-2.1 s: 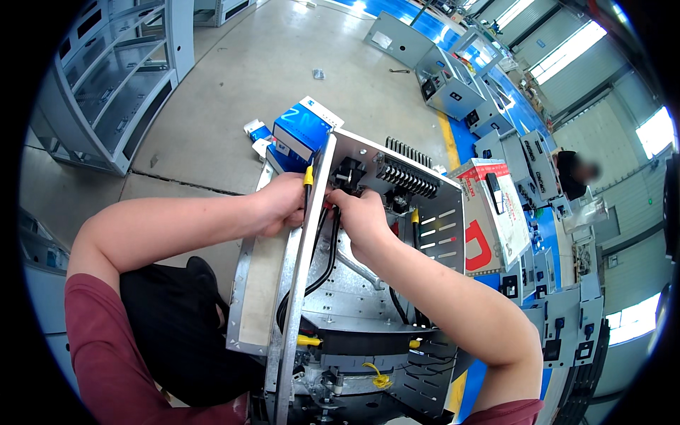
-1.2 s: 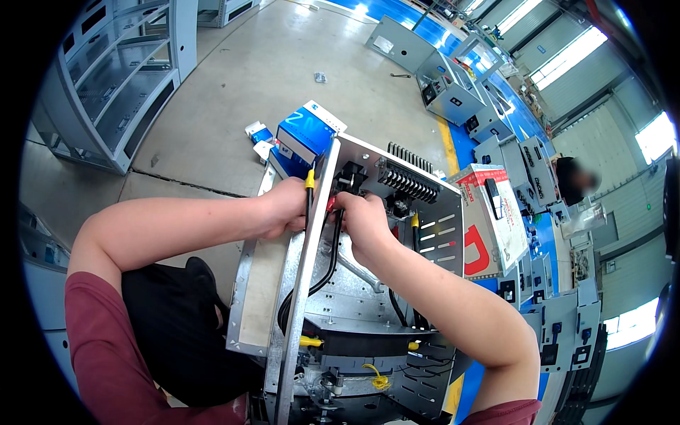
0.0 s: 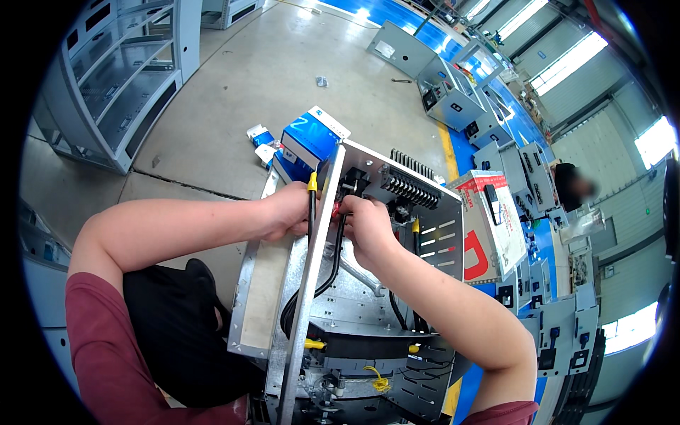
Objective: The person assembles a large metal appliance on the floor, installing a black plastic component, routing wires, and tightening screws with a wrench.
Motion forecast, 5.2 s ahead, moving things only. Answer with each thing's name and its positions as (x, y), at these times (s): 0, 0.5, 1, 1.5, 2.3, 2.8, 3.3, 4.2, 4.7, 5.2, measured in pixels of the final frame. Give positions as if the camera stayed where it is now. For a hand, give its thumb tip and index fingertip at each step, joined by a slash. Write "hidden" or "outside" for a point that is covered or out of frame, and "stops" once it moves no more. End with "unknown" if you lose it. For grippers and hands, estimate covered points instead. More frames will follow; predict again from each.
left hand: (334, 205)/(336, 207) (335, 199)/(334, 204) (328, 193)/(330, 198) (333, 187)/(326, 199) (336, 193)/(331, 202) (336, 187)/(332, 201) (334, 193)/(329, 205) stops

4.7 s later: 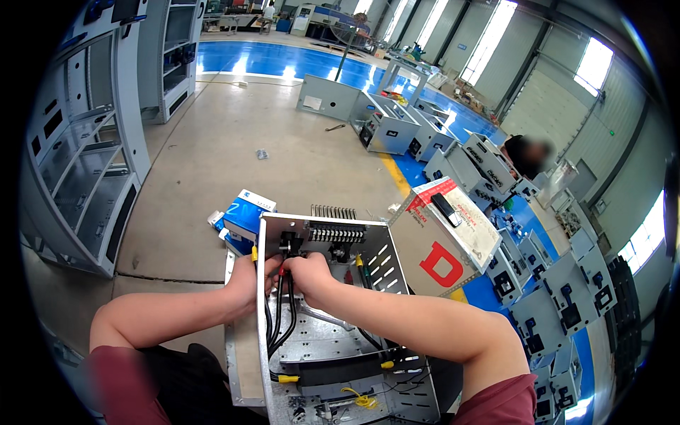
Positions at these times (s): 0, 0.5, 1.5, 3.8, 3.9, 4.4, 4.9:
silver open-ended wrench: (323, 316) (323, 316) (323, 316) (335, 280) (339, 265) (304, 238) (306, 254)
left hand: (281, 256)/(283, 262) (282, 257)/(282, 264) (281, 257)/(284, 265) (293, 269)/(288, 274) (297, 275)/(288, 282) (295, 274)/(294, 277) (300, 273)/(302, 283)
right hand: (284, 263)/(283, 265) (284, 262)/(282, 263) (284, 262)/(282, 263) (333, 295)/(343, 295) (339, 261)/(338, 264) (309, 243)/(310, 236) (323, 256)/(324, 243)

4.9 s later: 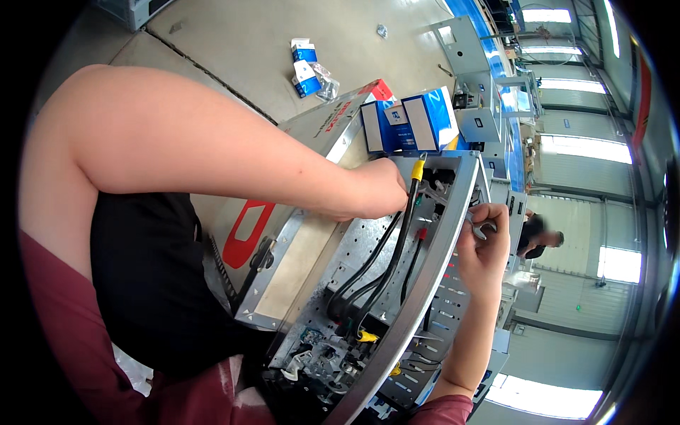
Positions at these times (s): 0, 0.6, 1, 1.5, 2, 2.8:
silver open-ended wrench: (459, 212) (479, 183) (482, 182) (427, 214) (423, 228) (468, 205)
left hand: (413, 206)/(402, 213) (404, 205)/(413, 187) (407, 206)/(408, 188) (408, 206)/(414, 187) (410, 208)/(408, 192) (411, 208)/(406, 191)
right hand: (463, 223)/(477, 219) (477, 185)/(487, 171) (475, 183)/(486, 166) (434, 247)/(434, 235) (431, 259)/(437, 253) (483, 195)/(478, 192)

